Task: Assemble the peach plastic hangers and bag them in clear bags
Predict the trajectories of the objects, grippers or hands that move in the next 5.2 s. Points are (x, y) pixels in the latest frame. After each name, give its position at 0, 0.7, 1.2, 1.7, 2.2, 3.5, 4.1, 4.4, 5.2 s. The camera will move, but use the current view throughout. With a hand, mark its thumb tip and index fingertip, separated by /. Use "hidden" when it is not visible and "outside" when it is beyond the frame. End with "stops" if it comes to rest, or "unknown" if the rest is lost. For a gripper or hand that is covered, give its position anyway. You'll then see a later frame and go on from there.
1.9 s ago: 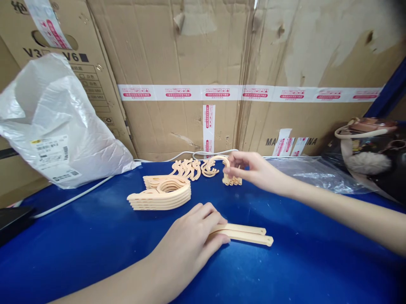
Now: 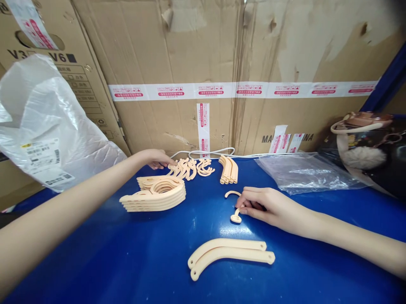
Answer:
peach plastic hanger hook: (238, 202) (239, 203) (241, 202) (241, 203) (237, 207) (257, 194) (240, 194) stops
long curved peach hanger arm: (229, 253) (229, 253) (229, 253) (229, 253) (229, 253) (230, 252) (236, 253) (240, 241) (208, 233)
small notched peach hanger extension: hidden hidden (205, 228) (208, 214) (205, 205) (209, 202) stops
small notched peach hanger extension: hidden hidden (203, 215) (210, 204) (207, 201) stops
right hand: (241, 209)/(241, 214) (242, 210)/(240, 213) (247, 204)/(243, 207) (237, 214)/(225, 209) (235, 213)/(222, 204) (251, 197)/(259, 202) (238, 198)/(244, 209) (238, 196)/(243, 206) (238, 205)/(242, 203)

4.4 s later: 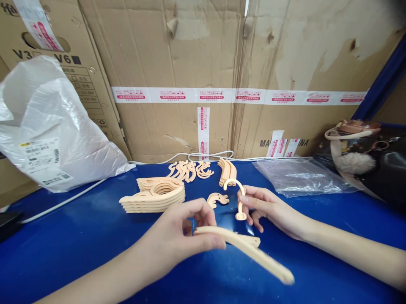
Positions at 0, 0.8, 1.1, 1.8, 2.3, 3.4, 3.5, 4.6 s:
long curved peach hanger arm: (239, 241) (208, 233) (207, 223) (208, 224) (208, 222) (205, 226) stops
left hand: (225, 240)/(211, 235) (219, 239)/(209, 247) (217, 221)/(216, 231) (218, 227)/(223, 232) (216, 231)/(230, 221) (210, 232)/(227, 218) (209, 233)/(228, 217) (211, 238)/(226, 226)
right hand: (238, 197)/(242, 207) (238, 205)/(241, 203) (239, 201)/(233, 182) (239, 203)/(228, 179) (237, 205)/(226, 179) (238, 206)/(227, 177) (237, 205)/(226, 177) (237, 206)/(226, 182)

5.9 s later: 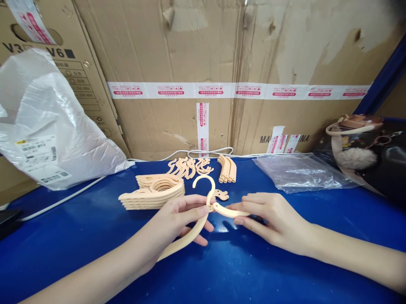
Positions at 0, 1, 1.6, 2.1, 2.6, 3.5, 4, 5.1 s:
peach plastic hanger hook: (211, 186) (215, 189) (216, 188) (225, 197) (231, 201) (233, 195) (240, 199) (242, 192)
long curved peach hanger arm: (188, 237) (188, 241) (188, 240) (176, 231) (185, 231) (227, 234) (243, 213) (241, 216)
long curved peach hanger arm: (240, 214) (237, 222) (238, 227) (241, 226) (238, 210) (236, 186) (245, 192) (246, 180)
small notched peach hanger extension: (217, 195) (217, 195) (217, 195) (217, 195) (217, 195) (217, 195) (208, 198) (206, 208)
left hand: (216, 206)/(218, 205) (218, 213)/(214, 215) (217, 214)/(212, 220) (216, 221)/(213, 238) (222, 230)/(219, 236) (218, 235)/(225, 233) (217, 231)/(216, 195) (209, 213)/(213, 206)
right hand: (236, 220)/(226, 214) (236, 226)/(226, 216) (236, 233)/(226, 229) (236, 233)/(241, 233) (235, 223)/(238, 202) (245, 201)/(246, 209) (256, 197)/(252, 202) (239, 221)/(243, 223)

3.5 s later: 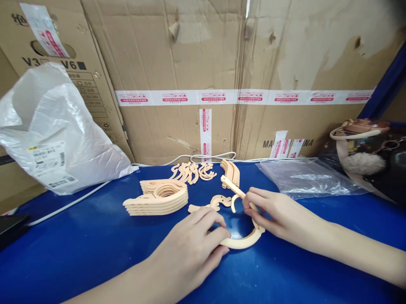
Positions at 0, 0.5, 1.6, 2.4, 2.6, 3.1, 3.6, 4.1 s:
peach plastic hanger hook: (239, 203) (245, 206) (248, 199) (247, 202) (246, 204) (246, 203) (244, 206) (240, 208)
long curved peach hanger arm: (233, 243) (249, 221) (247, 225) (248, 232) (248, 235) (247, 238) (246, 236) (244, 243)
long curved peach hanger arm: (241, 193) (250, 199) (252, 188) (251, 188) (250, 191) (251, 190) (249, 193) (245, 197)
small notched peach hanger extension: (213, 205) (213, 206) (213, 217) (217, 236) (217, 239) (221, 241) (218, 243) hidden
left hand: (224, 245)/(231, 243) (223, 240)/(221, 202) (215, 222)/(219, 214) (224, 243)/(218, 249) (219, 242)/(215, 248) (223, 245)/(220, 254) (218, 242)/(215, 250) (229, 251)/(217, 254)
right hand: (251, 209)/(252, 217) (262, 205)/(258, 210) (246, 230)/(249, 231) (245, 238)/(239, 232) (245, 240)/(240, 236) (245, 247)/(236, 236) (243, 245)/(235, 236) (243, 253)/(234, 246)

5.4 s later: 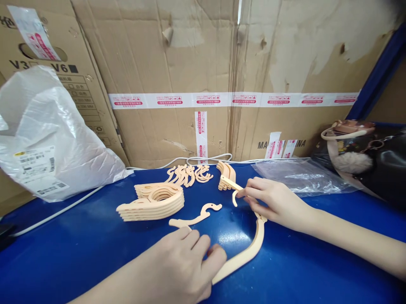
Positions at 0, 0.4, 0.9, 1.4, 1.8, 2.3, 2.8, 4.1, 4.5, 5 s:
peach plastic hanger hook: (239, 197) (239, 196) (235, 202) (234, 252) (237, 250) (229, 251) (210, 230) hidden hidden hidden
long curved peach hanger arm: (241, 258) (240, 259) (240, 260) (244, 275) (230, 288) (208, 285) (197, 213) stops
long curved peach hanger arm: (243, 192) (243, 190) (239, 197) (235, 231) (252, 260) (237, 261) (220, 256) (222, 232) stops
small notched peach hanger extension: hidden (216, 225) (218, 235) (221, 247) (223, 258) (213, 243) hidden hidden hidden hidden
small notched peach hanger extension: (199, 216) (199, 216) (199, 216) (199, 216) (201, 215) (235, 184) (264, 227) (252, 216) (249, 219) (249, 219)
left hand: (211, 262)/(212, 253) (233, 279)/(223, 237) (224, 270)/(236, 257) (229, 265)/(237, 266) (230, 264)/(233, 270) (214, 247)/(213, 235) (194, 215)/(201, 220) (229, 232)/(230, 234) (230, 233)/(232, 233) (228, 234)/(230, 238)
right hand: (249, 199)/(237, 199) (247, 200)/(237, 198) (244, 204)/(240, 207) (240, 233)/(240, 235) (215, 208)/(214, 204) (248, 168)/(248, 176) (239, 206)/(245, 215) (240, 220)/(250, 232) (244, 223)/(253, 232) (244, 223)/(249, 227)

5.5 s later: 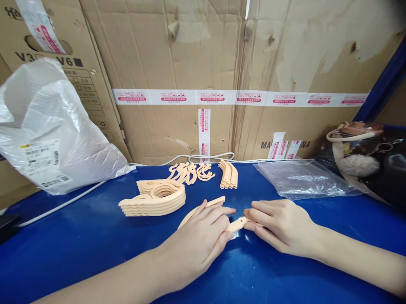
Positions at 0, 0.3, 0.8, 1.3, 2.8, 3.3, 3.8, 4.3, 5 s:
peach plastic hanger hook: hidden hidden hidden hidden (222, 225) (224, 223) (239, 235) (224, 234) (220, 223)
long curved peach hanger arm: (197, 210) (197, 209) (197, 210) (199, 211) (203, 212) (202, 214) (216, 247) (226, 258) (228, 250)
long curved peach hanger arm: (225, 231) (224, 229) (224, 230) (226, 233) (240, 272) (242, 259) (253, 241) (237, 223) (235, 208)
small notched peach hanger extension: (253, 221) (253, 222) (253, 225) (254, 229) hidden (240, 250) (244, 220) (225, 225) hidden
left hand: (230, 232)/(238, 234) (229, 233)/(231, 238) (230, 233)/(231, 237) (230, 237)/(239, 231) (223, 231)/(229, 218) (224, 227)/(227, 218) (207, 237)/(235, 226) (222, 271)/(227, 223) (213, 249)/(226, 209)

